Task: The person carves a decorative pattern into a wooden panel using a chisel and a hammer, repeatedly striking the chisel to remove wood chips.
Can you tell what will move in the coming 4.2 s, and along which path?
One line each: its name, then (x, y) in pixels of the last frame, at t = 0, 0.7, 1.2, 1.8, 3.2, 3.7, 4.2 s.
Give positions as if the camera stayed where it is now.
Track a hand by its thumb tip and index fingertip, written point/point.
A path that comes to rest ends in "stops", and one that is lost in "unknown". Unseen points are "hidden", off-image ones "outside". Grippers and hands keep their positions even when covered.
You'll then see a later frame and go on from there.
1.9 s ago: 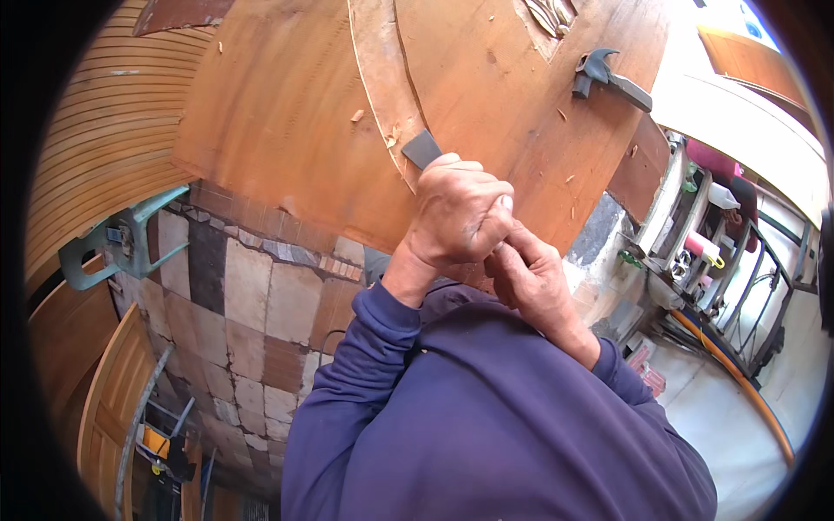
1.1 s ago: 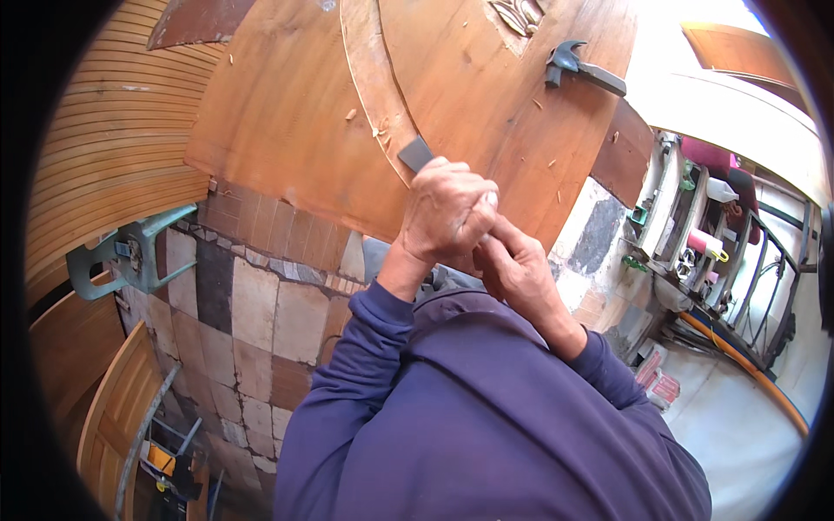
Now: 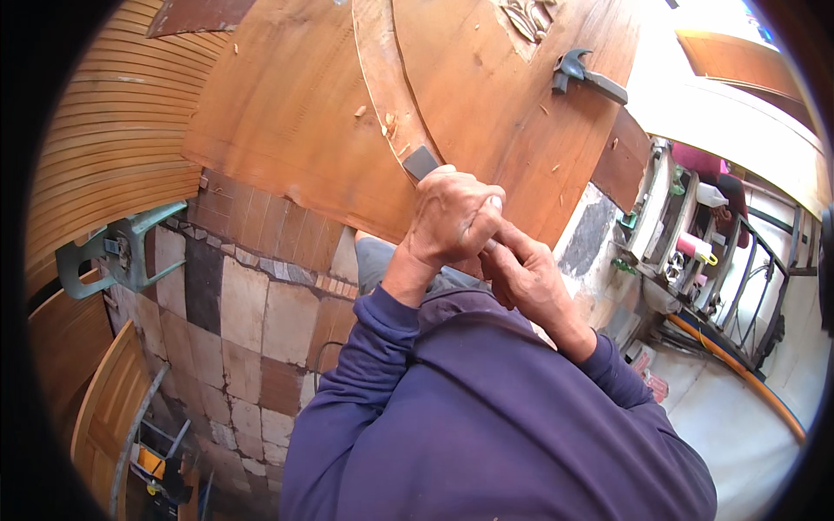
wide flat chisel with wooden handle: (424, 165) (426, 124) (420, 147) (418, 152) (564, 110) (569, 113) (579, 160)
left hand: (497, 205)/(479, 217) (510, 199)/(491, 190) (494, 201)/(474, 213) (494, 198)/(477, 206) (447, 265)/(468, 213) (426, 251)/(454, 208) (343, 184)/(378, 150)
right hand: (488, 246)/(473, 223) (490, 228)/(473, 217) (482, 237)/(466, 211) (479, 234)/(467, 212) (556, 135)/(578, 119) (553, 140)/(583, 133) (548, 174)/(571, 173)

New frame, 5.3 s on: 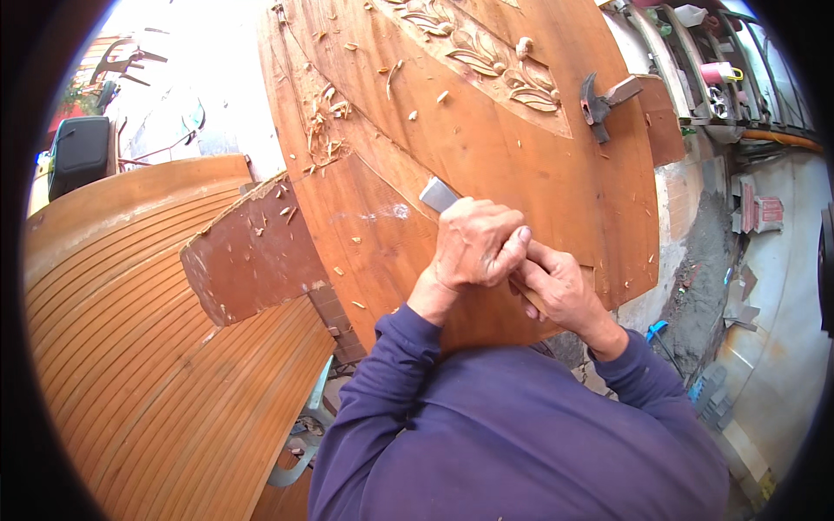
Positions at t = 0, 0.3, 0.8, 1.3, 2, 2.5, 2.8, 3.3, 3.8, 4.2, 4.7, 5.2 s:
wide flat chisel with wooden handle: (443, 199) (437, 196) (413, 173) (420, 179) (389, 155) (392, 160) (384, 154) (341, 113) (461, 80) (543, 222) (432, 197) (416, 182)
left hand: (526, 232)/(507, 238) (516, 231)/(504, 233) (501, 199)/(484, 211) (503, 208)/(492, 214) (474, 175)/(464, 184) (475, 185)/(459, 196) (465, 177)/(453, 185) (423, 130)/(410, 146) (495, 182)/(517, 136) (351, 182)/(337, 146) (526, 214)/(510, 217) (502, 177)/(495, 185)
right hand: (519, 257)/(504, 268) (512, 251)/(492, 254) (500, 223)/(479, 228) (504, 228)/(488, 236) (474, 200)/(456, 211) (471, 211)/(449, 217) (465, 204)/(448, 218) (415, 157)/(398, 173) (500, 165)/(492, 134) (557, 260)/(552, 223) (521, 232)/(507, 246) (507, 199)/(498, 216)

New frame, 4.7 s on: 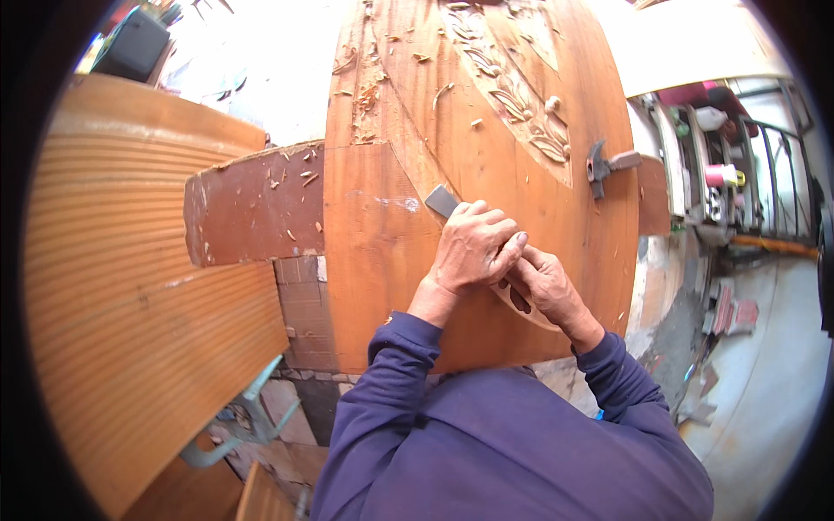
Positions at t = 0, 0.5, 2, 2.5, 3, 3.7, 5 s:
wide flat chisel with wooden handle: (444, 203) (437, 182) (415, 139) (425, 101) (447, 202) (433, 180) (427, 164)
left hand: (522, 238)/(507, 240) (511, 200)/(501, 209) (483, 140)/(481, 157) (516, 134)/(505, 135) (528, 215)/(509, 226) (512, 196)/(499, 207) (506, 167)/(501, 178)
right hand: (513, 255)/(497, 266) (511, 218)/(499, 232) (488, 169)/(469, 177) (512, 153)/(494, 164) (528, 236)/(510, 244) (511, 208)/(497, 223) (510, 184)/(503, 205)

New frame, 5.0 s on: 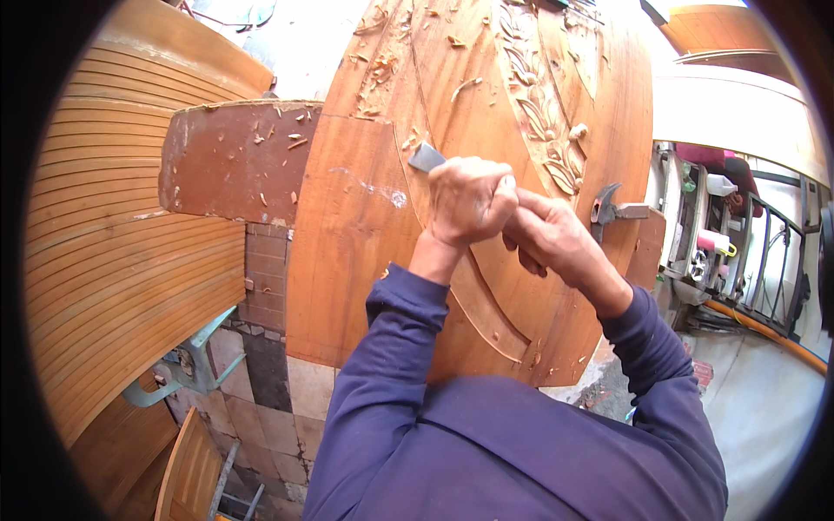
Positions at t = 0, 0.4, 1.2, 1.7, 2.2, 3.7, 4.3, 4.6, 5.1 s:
wide flat chisel with wooden handle: (429, 160) (435, 164) (450, 220) (430, 130) (471, 258) (596, 239) (462, 253) (448, 255) (501, 200)
left hand: (513, 189)/(503, 197) (515, 175)/(507, 184) (541, 234)/(528, 239) (528, 135)/(516, 143) (539, 300)/(539, 266) (441, 279)/(473, 262) (336, 86)/(342, 54) (324, 84)/(335, 55) outside
right hand: (513, 208)/(498, 228) (513, 198)/(504, 218) (536, 256)/(531, 273) (524, 166)/(514, 183) (555, 298)/(542, 274) (584, 275)/(605, 252) (457, 298)/(476, 266) (459, 324)/(490, 292) (585, 239)/(580, 222)

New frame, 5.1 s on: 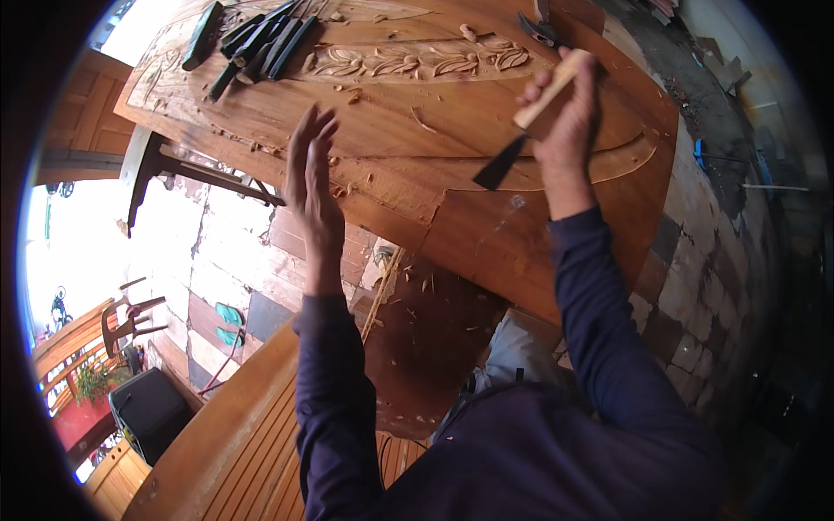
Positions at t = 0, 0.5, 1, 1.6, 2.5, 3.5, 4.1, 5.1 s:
wide flat chisel with wooden handle: (529, 120) (456, 119) (433, 144) (461, 116) (588, 209) (557, 73) (437, 182) (466, 100)
left hand: (312, 143)/(313, 107) (441, 26)/(476, 24) (451, 44)/(461, 53) (405, 113)/(397, 86) (373, 183)/(338, 163) (538, 155)/(498, 155) (460, 93)/(462, 111) (420, 109)/(435, 116)
right hand: (582, 64)/(559, 61) (485, 48)/(469, 34) (459, 66)/(448, 52) (468, 47)/(456, 57) (622, 231)/(595, 196) (606, 92)/(565, 81) (487, 106)/(477, 118) outside/(443, 33)

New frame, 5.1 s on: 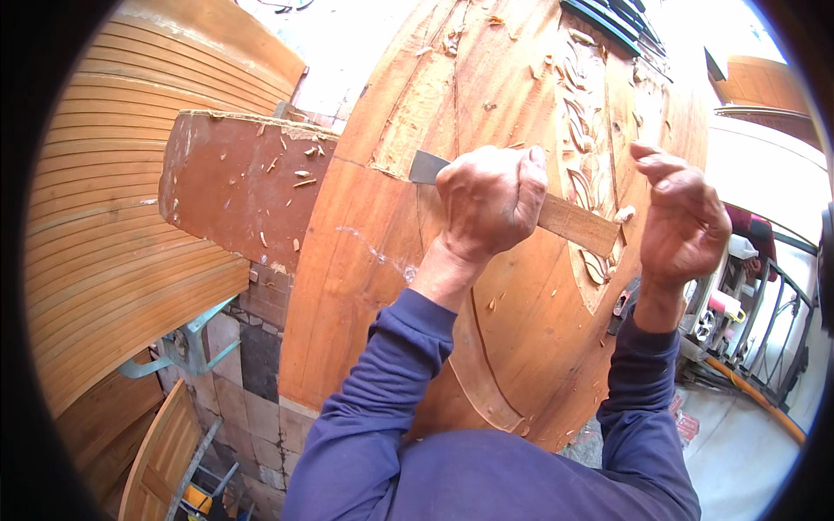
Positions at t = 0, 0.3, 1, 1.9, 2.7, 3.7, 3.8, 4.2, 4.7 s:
wide flat chisel with wooden handle: (547, 212) (555, 230) (552, 210) (552, 210) (546, 224) (535, 217) stops
claw hammer: (628, 300) (628, 300) (628, 300) (628, 300) (628, 300) (610, 366) (617, 355) (610, 275) (636, 287)
left hand: (531, 153)/(524, 175) (539, 168)/(531, 185) (533, 149)/(528, 177) (534, 154)/(530, 170) (582, 232)/(549, 199) (557, 259)/(531, 205) (560, 270)/(533, 213) (559, 261)/(526, 208) (557, 261)/(526, 207)
right hand: (692, 196)/(636, 186) (689, 182)/(627, 165) (683, 178)/(626, 152) (672, 183)/(612, 151) (656, 295)/(669, 269) (592, 366)/(634, 339) (601, 355)/(639, 326) (596, 280)/(602, 273) (594, 270)/(622, 253)

